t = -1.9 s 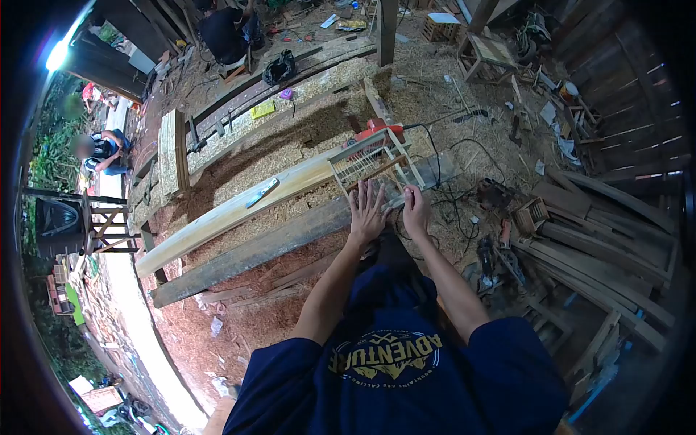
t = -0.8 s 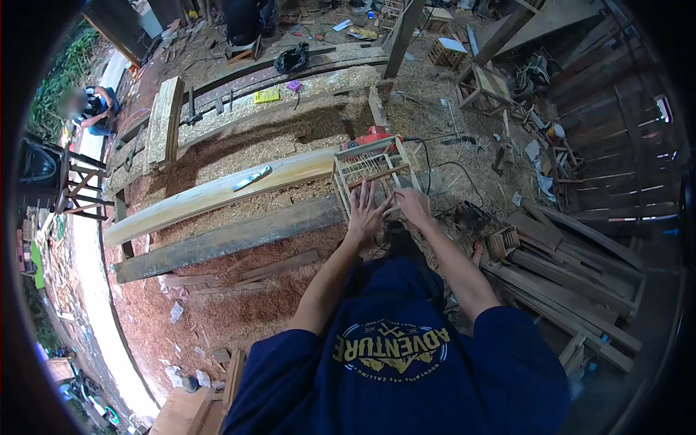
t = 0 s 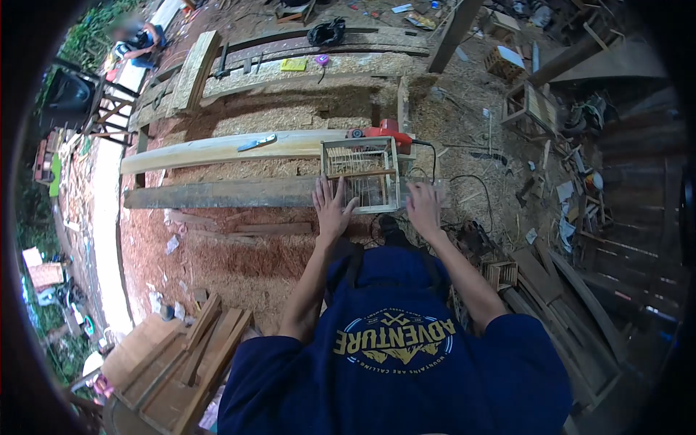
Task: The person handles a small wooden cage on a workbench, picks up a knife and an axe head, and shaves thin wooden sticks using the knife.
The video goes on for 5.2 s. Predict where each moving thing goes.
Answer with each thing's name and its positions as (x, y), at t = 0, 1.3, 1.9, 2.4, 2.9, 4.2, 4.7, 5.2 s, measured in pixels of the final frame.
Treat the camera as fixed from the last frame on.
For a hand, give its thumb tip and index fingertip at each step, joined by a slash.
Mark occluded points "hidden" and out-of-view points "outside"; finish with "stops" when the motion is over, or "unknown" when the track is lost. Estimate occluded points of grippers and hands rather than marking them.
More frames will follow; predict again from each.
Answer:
left hand: (356, 201)/(341, 176) (354, 202)/(342, 181) (354, 204)/(342, 183) (355, 201)/(343, 180) (355, 205)/(342, 182) (348, 194)/(342, 191) stops
right hand: (409, 197)/(410, 188) (365, 201)/(368, 201) (365, 201)/(368, 203) (366, 202)/(369, 202) (367, 198)/(369, 198) (392, 202)/(380, 187) (390, 204)/(377, 186) (386, 200)/(372, 183)

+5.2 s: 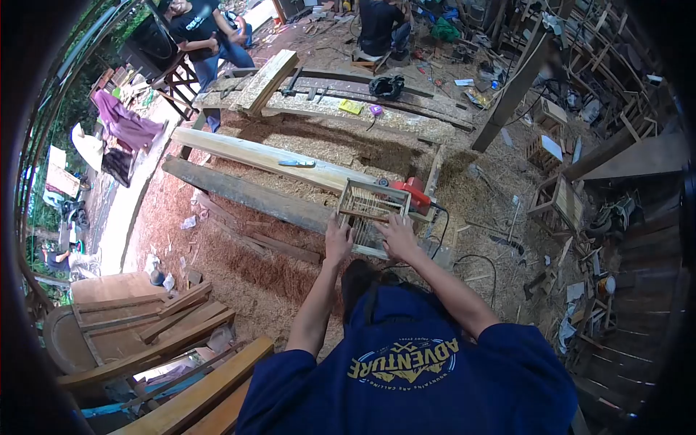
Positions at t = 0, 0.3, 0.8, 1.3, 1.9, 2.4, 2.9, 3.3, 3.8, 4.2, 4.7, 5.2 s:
small wooden cage: (372, 215) (372, 215) (372, 215) (372, 215) (374, 213) (326, 177) (275, 196) (267, 200) (306, 188) (326, 179) (322, 190) (325, 190)
left hand: (352, 229)/(350, 226) (347, 215)/(344, 204) (356, 205)/(354, 200) (358, 204)/(356, 202) (345, 206)/(339, 201) (279, 181)/(279, 164) (213, 184)/(230, 174) (215, 200)/(217, 182) (261, 186)/(260, 171) (289, 161)/(287, 150) (277, 165)/(281, 154) (244, 150)/(249, 148)
right hand: (385, 241)/(377, 222) (377, 225)/(379, 210) (377, 210)/(382, 210) (377, 212)/(381, 214) (381, 217)/(385, 207) (356, 158)/(354, 150) (278, 194)/(283, 173) (261, 217)/(262, 195) (294, 191)/(302, 178) (323, 173)/(327, 163) (310, 159)/(317, 150) (258, 157)/(263, 150)

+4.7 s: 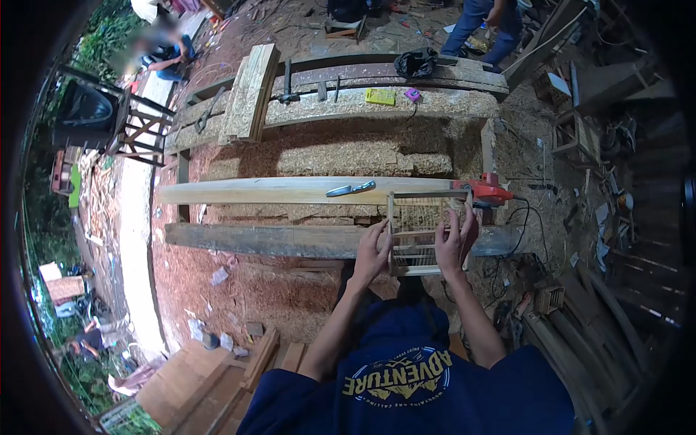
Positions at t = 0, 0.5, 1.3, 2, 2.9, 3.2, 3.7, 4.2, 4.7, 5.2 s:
knife with black handle: (351, 188) (351, 188) (341, 196) (329, 237) (498, 337) (515, 335) (559, 306) (589, 255) (625, 242) (643, 223)
left hand: (390, 237)/(387, 220) (303, 215)/(304, 208) (304, 217)/(306, 212) (325, 247)/(334, 248) (496, 348)/(495, 341) (525, 330)/(526, 315) (568, 287)/(565, 285) (592, 240)/(589, 235) (632, 229)/(629, 227) (644, 205)/(642, 204)
right hand: (444, 224)/(450, 211) (328, 217)/(329, 204) (337, 203)/(341, 195) (332, 266)/(342, 245) (495, 365)/(500, 359) (512, 361)/(515, 354) (563, 325)/(565, 322) (598, 268)/(598, 265) (630, 253)/(630, 250) (646, 231)/(645, 231)

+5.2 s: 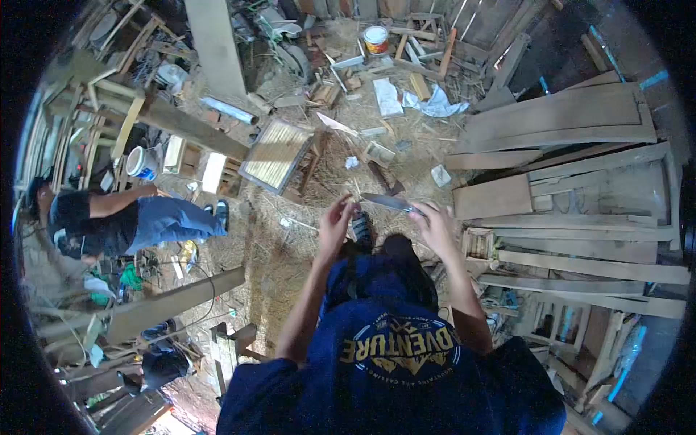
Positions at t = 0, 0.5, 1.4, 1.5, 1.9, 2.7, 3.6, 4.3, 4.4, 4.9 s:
knife with black handle: (394, 203) (367, 110) (420, 65) (415, 59) (414, 85) (411, 151) (386, 148) (373, 206) (372, 211) (332, 250)
left hand: (352, 205)/(351, 194) (337, 107)/(335, 103) (364, 26)/(366, 34) (368, 24)/(369, 32) (388, 36)/(388, 44) (400, 118)/(397, 123) (373, 130)/(373, 133) (355, 180)/(359, 184) (361, 180)/(365, 183) (348, 216)/(351, 219)
right hand: (413, 216)/(414, 205) (384, 119)/(384, 110) (415, 70)/(419, 74) (408, 60)/(413, 66) (399, 86)/(402, 94) (402, 150)/(404, 156) (373, 145)/(377, 151) (362, 204)/(364, 209) (361, 208)/(363, 213) (334, 248)/(331, 250)

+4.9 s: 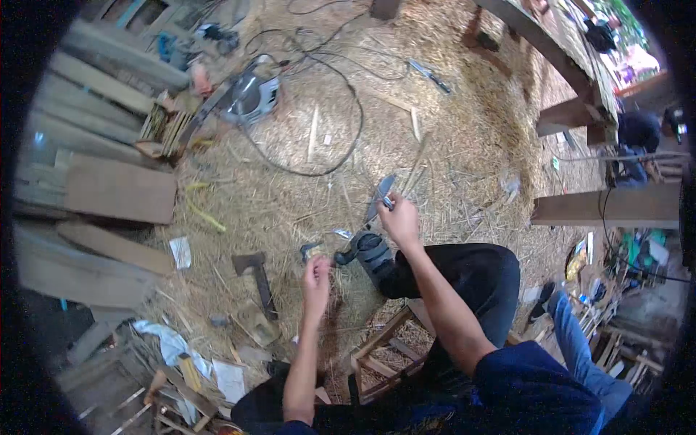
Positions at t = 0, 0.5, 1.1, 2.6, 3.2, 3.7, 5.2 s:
knife with black handle: (386, 199) (402, 205) (402, 206) (375, 208) (256, 226) (235, 350) (172, 399)
long thin wooden stick: (412, 174) (412, 174) (412, 174) (375, 187) (239, 219) (229, 359) (182, 409)
left hand: (323, 262)/(321, 252) (382, 208)/(381, 205) (381, 216)/(380, 213) (345, 234)/(346, 230) (285, 278)/(296, 276) (257, 373)/(266, 360) (196, 416)/(201, 408)
right hand: (380, 203)/(388, 200) (395, 209)/(401, 205) (398, 208)/(403, 207) (372, 212)/(374, 204) (257, 245)/(261, 237) (249, 368)/(250, 349) (186, 416)/(182, 397)

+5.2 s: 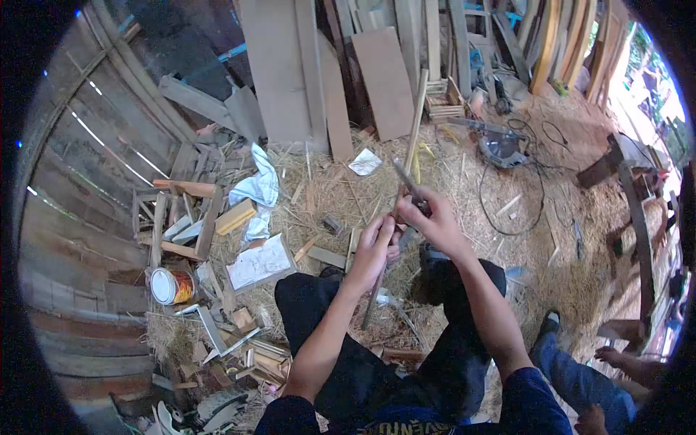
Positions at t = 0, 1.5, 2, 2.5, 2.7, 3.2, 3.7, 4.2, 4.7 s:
knife with black handle: (411, 187) (453, 166) (411, 201) (406, 217) (421, 201) (411, 162) outside hidden hidden
long thin wooden stick: (400, 201) (375, 204) (404, 197) (418, 200) (435, 184) (422, 161) outside hidden hidden
left hand: (391, 219)/(401, 222) (378, 220)/(386, 220) (398, 218)/(408, 222) (409, 222)/(413, 228) (419, 209)/(420, 216) (405, 189)/(409, 192) outside unknown
right hand: (401, 207)/(403, 199) (452, 171)/(449, 173) (412, 204)/(419, 208) (409, 221)/(424, 220) (423, 207)/(440, 210) (413, 162)/(426, 166) outside unknown

